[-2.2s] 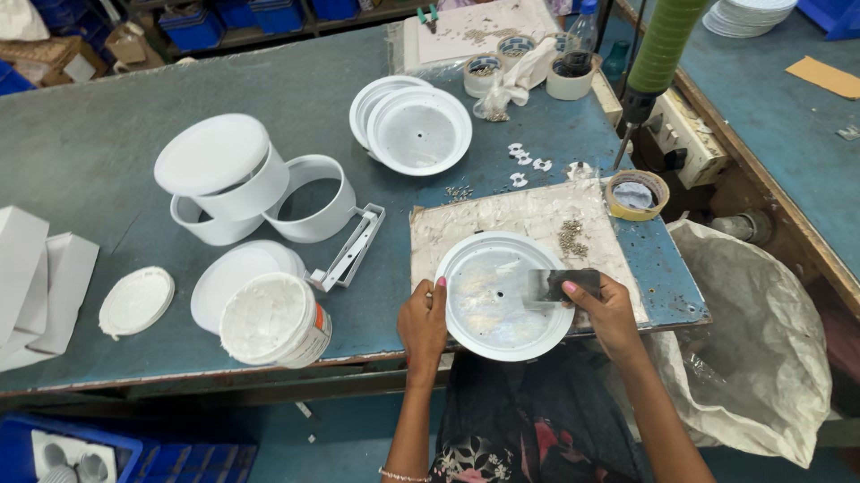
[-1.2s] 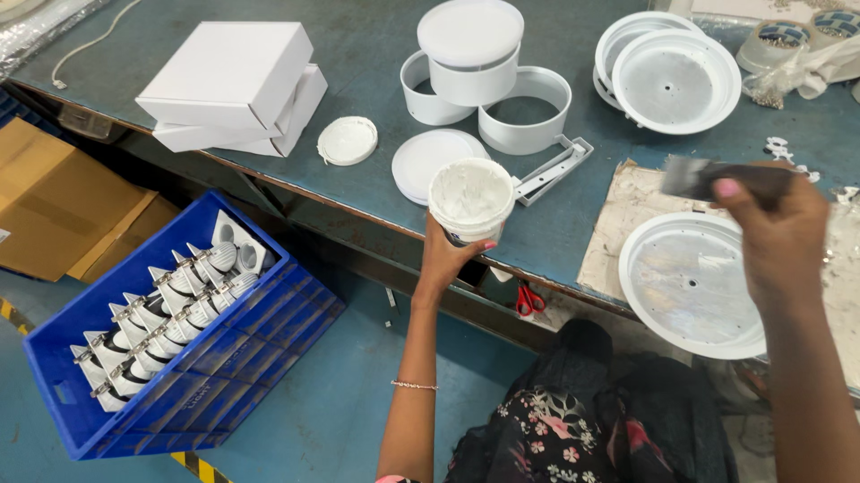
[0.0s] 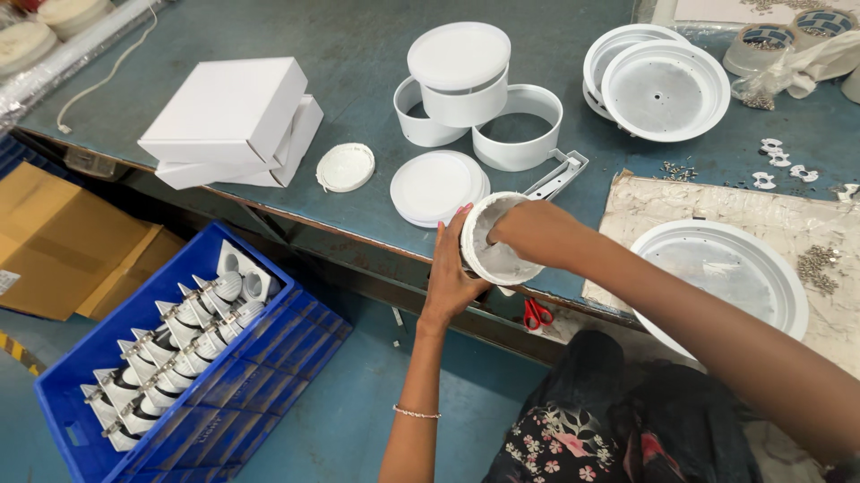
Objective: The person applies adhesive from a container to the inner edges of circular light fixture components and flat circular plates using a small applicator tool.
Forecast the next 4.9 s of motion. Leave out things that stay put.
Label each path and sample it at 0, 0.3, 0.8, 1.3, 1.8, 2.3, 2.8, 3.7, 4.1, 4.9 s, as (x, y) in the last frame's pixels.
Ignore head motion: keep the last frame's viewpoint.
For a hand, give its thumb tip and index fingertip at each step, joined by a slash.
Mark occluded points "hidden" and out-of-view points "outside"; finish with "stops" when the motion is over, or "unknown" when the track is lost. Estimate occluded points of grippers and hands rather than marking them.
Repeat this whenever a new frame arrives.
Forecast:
white tub of adhesive paste: (500, 240) (505, 243) (494, 229) (486, 226) stops
small metal scraper: hidden hidden (513, 214) (562, 184) (755, 275) (739, 300) (820, 319) (786, 274) (743, 328) (794, 334)
round white light fixture dish: (718, 288) (718, 288) (718, 288) (718, 288) (721, 298) (712, 302) (752, 312) (793, 314) (773, 306) (774, 304)
left hand: (507, 277)/(466, 208) (510, 277)/(471, 211) (504, 269)/(458, 206) (482, 279)/(441, 257) (633, 272)/(615, 262) (650, 280)/(645, 268) (692, 259)/(688, 247) (763, 252)/(763, 237) (744, 232)/(751, 224) (743, 229)/(743, 222)
right hand: (515, 247)/(495, 243) (511, 251)/(505, 251) (520, 211)/(505, 208) (568, 186)/(555, 172) (772, 292)/(757, 260) (750, 340)/(729, 298) (824, 325)/(815, 331) (774, 283)/(788, 270) (766, 360)/(730, 317) (807, 348)/(792, 325)

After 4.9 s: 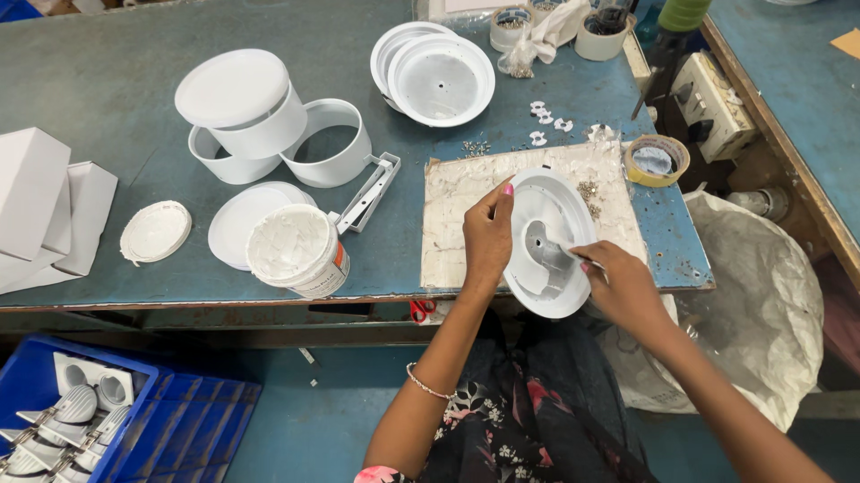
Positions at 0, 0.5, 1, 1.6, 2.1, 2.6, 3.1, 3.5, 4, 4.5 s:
small metal scraper: (575, 259) (557, 291) (565, 217) (594, 243) (547, 233) (544, 215) (554, 320) (538, 238) (576, 232) (574, 268)
round white light fixture dish: (547, 243) (552, 247) (544, 257) (548, 264) (552, 268) (545, 258) (549, 257) (552, 260) (563, 262) (562, 259)
left hand: (509, 187)/(514, 179) (520, 205)/(524, 190) (512, 215)/(515, 197) (515, 231)/(518, 209) (510, 231)/(520, 211) (494, 214)/(514, 206) (489, 209)/(509, 199) (497, 210)/(515, 199) stops
right hand: (585, 267)/(572, 252) (549, 301)/(567, 292) (572, 227)/(566, 211) (581, 251)/(589, 256) (535, 245)/(548, 241) (539, 226)/(547, 222) (573, 327)/(536, 300) (562, 257)/(535, 231) (584, 244)/(567, 222) (586, 282)/(575, 264)

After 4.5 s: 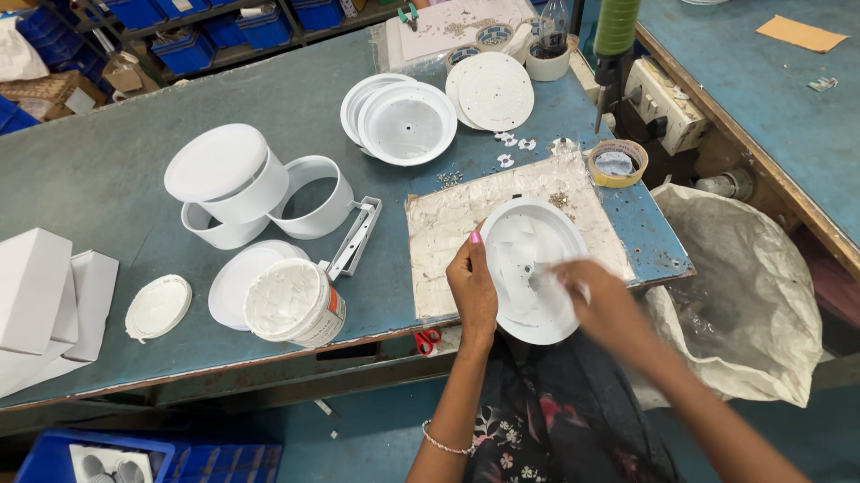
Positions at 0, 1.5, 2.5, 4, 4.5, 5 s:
small metal scraper: (554, 276) (504, 287) (551, 304) (511, 254) (561, 304) (529, 272)
right hand: (567, 287)/(554, 272) (525, 306)/(492, 282) (558, 334)/(542, 296) (521, 273)/(509, 252) (579, 314)/(551, 297) (539, 301)/(528, 265)

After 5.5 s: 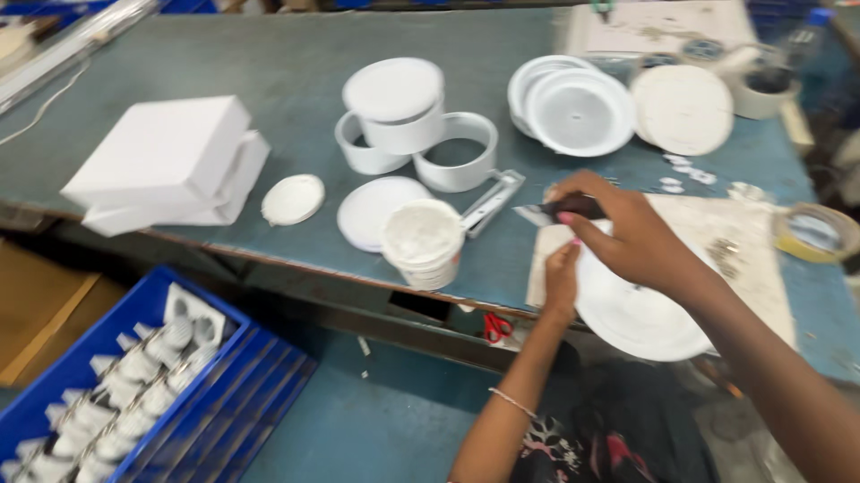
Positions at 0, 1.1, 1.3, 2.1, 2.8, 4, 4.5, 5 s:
small metal scraper: (562, 209) (412, 232) (413, 238) (517, 181) (649, 288) (659, 244) (710, 334) (701, 316)
round white light fixture dish: (645, 295) (652, 287) (650, 288) (647, 296) (641, 289) (671, 285) (670, 289) (664, 287)
left hand: (574, 236)/(587, 259) (585, 245)/(589, 245) (588, 248)/(592, 235) (583, 246)/(594, 241) (576, 243)/(587, 238) (618, 233)/(635, 224) (616, 234)/(631, 226) (612, 231)/(625, 226)
right hand: (568, 220)/(558, 197) (415, 244)/(397, 224) (416, 246)/(408, 221) (523, 183)/(527, 159) (661, 312)/(642, 284) (654, 256)/(652, 245) (733, 348)/(697, 323) (707, 330)/(688, 311)

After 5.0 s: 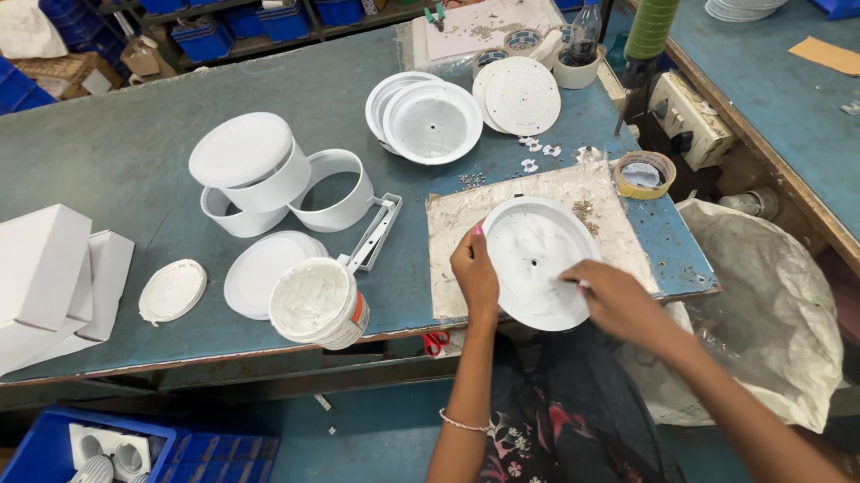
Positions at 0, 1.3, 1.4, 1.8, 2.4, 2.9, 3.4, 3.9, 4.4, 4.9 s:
small metal scraper: (572, 280) (755, 227) (758, 228) (751, 248) (650, 262) (630, 264) (580, 294) (529, 312) (583, 338) (553, 302)
flat circular plate with holes: (521, 95) (524, 88) (523, 87) (496, 70) (574, 333) (562, 339) (533, 309) (529, 311) (530, 315) (529, 320)
left hand: (478, 229)/(490, 219) (509, 117)/(513, 102) (509, 103)/(513, 90) (463, 49)/(460, 83) (494, 323)/(529, 323) (480, 324)/(561, 303) (473, 322)/(523, 290) (479, 311)/(523, 289) (471, 314)/(525, 284) (469, 319)/(512, 291)
right hand: (580, 291)/(561, 279) (776, 229)/(763, 222) (780, 232)/(768, 225) (774, 254)/(762, 241) (662, 266)/(656, 244) (644, 266)/(635, 245) (586, 304)/(572, 281) (543, 324)/(518, 302) (597, 348)/(566, 322) (580, 322)/(553, 297)

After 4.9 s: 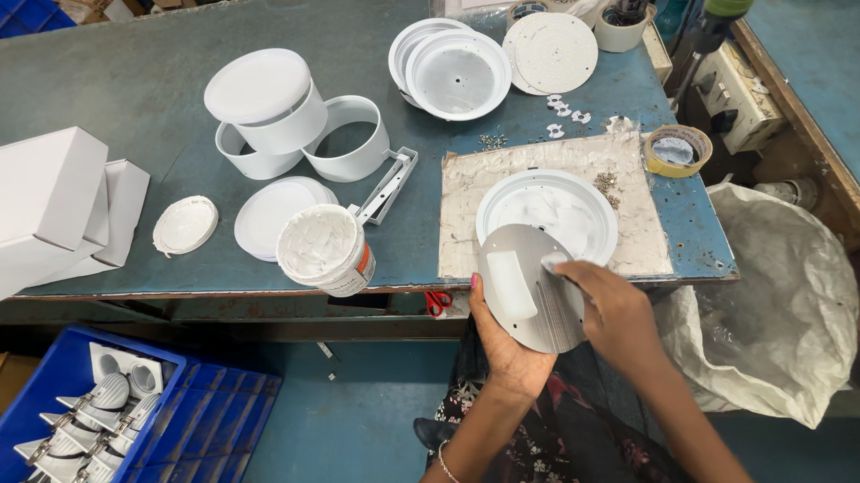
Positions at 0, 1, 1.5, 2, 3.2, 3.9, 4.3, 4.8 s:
small metal scraper: (562, 272) (562, 274) (578, 261) (582, 341) (633, 337) (541, 326) (530, 340) (678, 308)
flat circular plate with holes: (533, 287) (533, 288) (540, 291) (533, 286) (560, 312) (515, 284) (499, 275) (492, 221)
left hand: (473, 280)/(520, 257) (467, 284)/(517, 257) (475, 286)/(536, 262) (467, 277)/(516, 255) (545, 347)/(545, 283) (503, 349)/(522, 289) (485, 331)/(521, 282) (495, 242)/(487, 178)
right hand: (587, 294)/(562, 267) (577, 320)/(556, 280) (601, 286)/(580, 254) (604, 352)/(572, 316) (623, 336)/(623, 318) (544, 338)/(540, 306) (536, 381)/(528, 316) (674, 318)/(662, 285)

